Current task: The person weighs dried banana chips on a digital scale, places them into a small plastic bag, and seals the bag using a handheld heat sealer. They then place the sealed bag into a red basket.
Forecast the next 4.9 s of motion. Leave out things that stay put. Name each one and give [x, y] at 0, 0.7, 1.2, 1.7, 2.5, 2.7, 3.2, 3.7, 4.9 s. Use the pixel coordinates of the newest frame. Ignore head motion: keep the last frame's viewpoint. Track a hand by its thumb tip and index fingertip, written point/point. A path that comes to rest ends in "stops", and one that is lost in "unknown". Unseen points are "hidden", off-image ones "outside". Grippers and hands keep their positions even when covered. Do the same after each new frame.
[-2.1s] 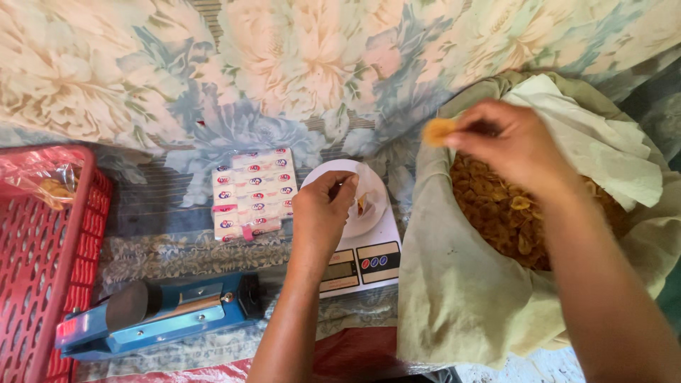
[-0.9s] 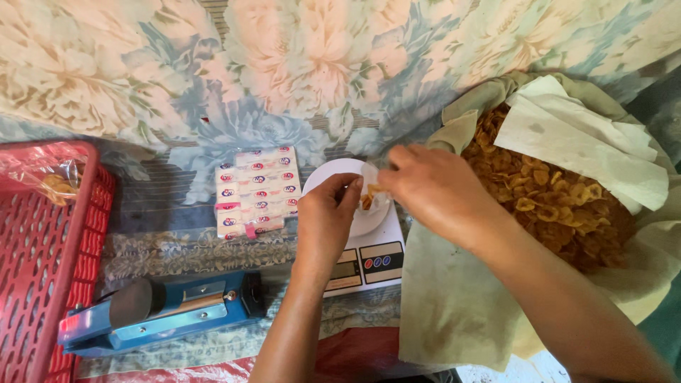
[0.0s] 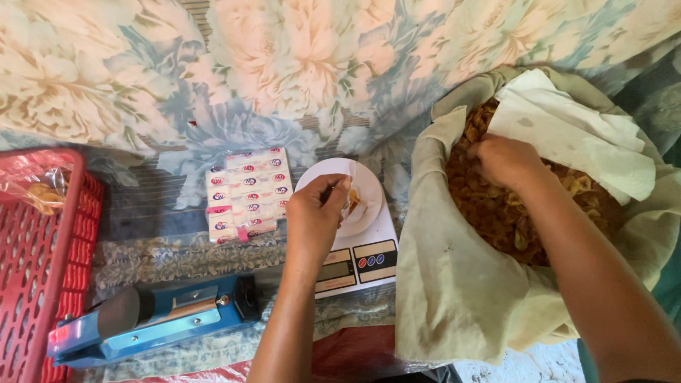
right hand: [485, 167]/[472, 155] [366, 196]/[363, 191] [431, 156]/[424, 147] [482, 186]/[480, 176] [372, 193]/[372, 183] [369, 199]/[367, 194] [491, 148]/[487, 144] [504, 160]/[504, 156] [363, 202]/[358, 202]

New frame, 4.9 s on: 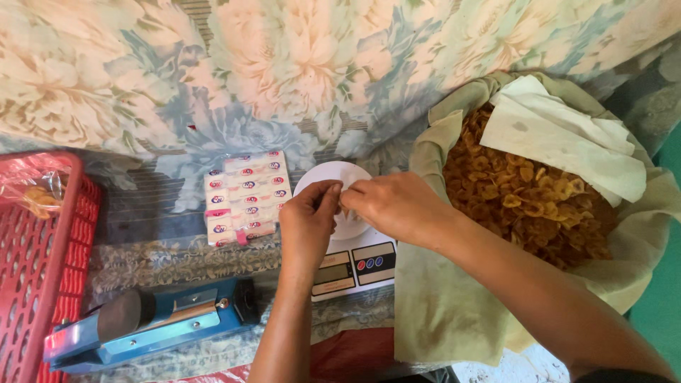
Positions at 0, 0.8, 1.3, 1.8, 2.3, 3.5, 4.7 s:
banana chip: hidden hidden [504, 156] [344, 191] hidden hidden hidden
right hand: [361, 207]/[357, 207] [507, 171]/[527, 157] [504, 154]/[509, 145] [354, 190]/[356, 185] [399, 164]/[394, 148] [363, 202]/[360, 193] [482, 198]/[476, 182]

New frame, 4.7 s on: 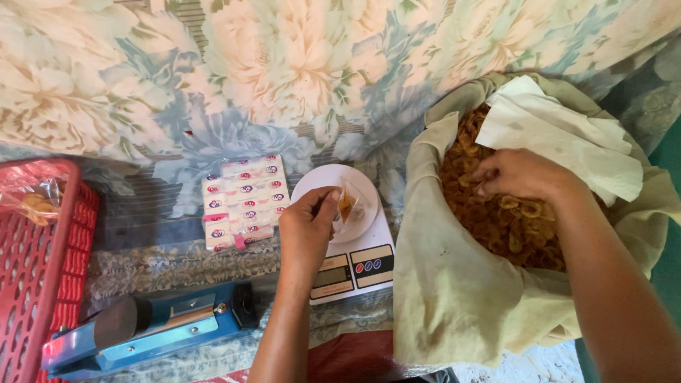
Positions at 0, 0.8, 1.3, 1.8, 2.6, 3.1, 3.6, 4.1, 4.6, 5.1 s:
banana chip: hidden hidden hidden hidden hidden [469, 197] [369, 185] hidden hidden hidden
right hand: [482, 195]/[475, 179] [437, 163]/[435, 155] [398, 174]/[385, 160] [480, 185]/[476, 169] [486, 187]/[500, 180] [476, 202]/[477, 194] [380, 190]/[374, 181] [421, 160]/[419, 153] [507, 189]/[504, 190] [477, 191]/[488, 180]

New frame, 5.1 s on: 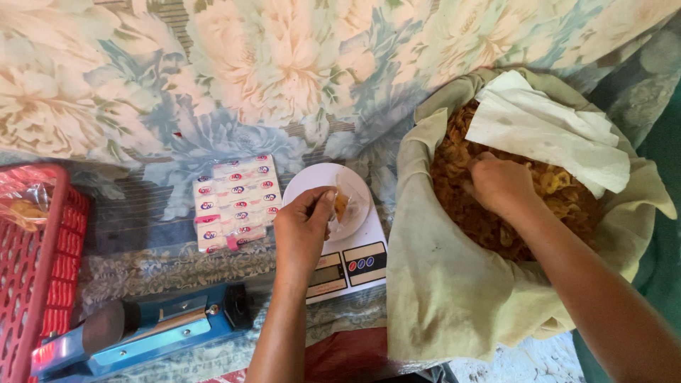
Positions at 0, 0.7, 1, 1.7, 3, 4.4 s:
small clear plastic bag of banana chips: [343, 203] [343, 203] [339, 204] [342, 205] [327, 200] [337, 186]
left hand: [330, 194]/[334, 192] [330, 194]/[333, 192] [326, 192]/[329, 188] [327, 195]/[331, 191] [301, 191]/[304, 188] [336, 206]/[326, 181]
right hand: [469, 187]/[479, 176] [384, 189]/[381, 183] [353, 204]/[344, 197] [484, 179]/[485, 173] [355, 201]/[355, 192] [356, 183]/[355, 177]

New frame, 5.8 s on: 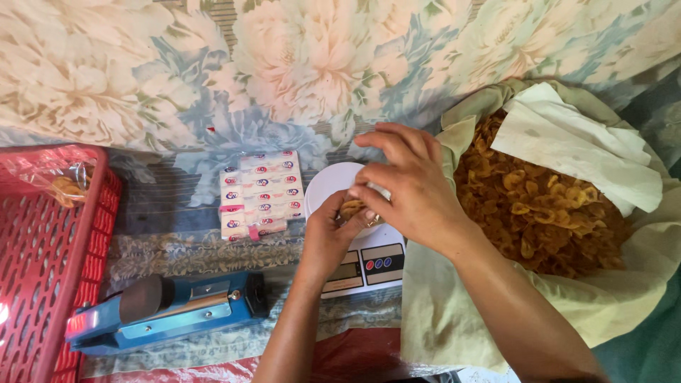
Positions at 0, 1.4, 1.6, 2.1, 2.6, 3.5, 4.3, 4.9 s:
small clear plastic bag of banana chips: [355, 209] [357, 186] [358, 194] [355, 197] [351, 193] [357, 196] [357, 204] [355, 191]
left hand: [371, 212]/[364, 199] [353, 214]/[334, 172] [340, 195]/[342, 183] [340, 192]/[342, 173] [329, 185]/[334, 177] [344, 192]/[345, 154] [349, 199]/[353, 187] [341, 175]/[345, 164]
right hand: [354, 200]/[364, 184] [385, 199]/[377, 174] [381, 184]/[372, 180] [371, 190]/[368, 179] [372, 190]/[370, 182] [374, 187]/[371, 177] [374, 207]/[377, 198] [394, 210]/[387, 195]

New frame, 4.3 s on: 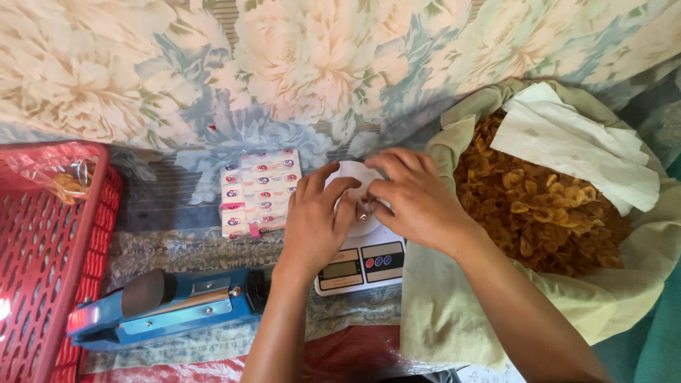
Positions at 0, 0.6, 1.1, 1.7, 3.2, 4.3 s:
left hand: [351, 198]/[355, 185] [342, 174]/[347, 163] [339, 171]/[342, 157] [338, 176]/[342, 163] [338, 195]/[341, 176] [330, 183]/[329, 166]
right hand: [376, 206]/[379, 198] [396, 210]/[389, 194] [394, 276]/[376, 263] [395, 264]/[374, 253] [441, 202]/[426, 176] [502, 184]/[483, 164]

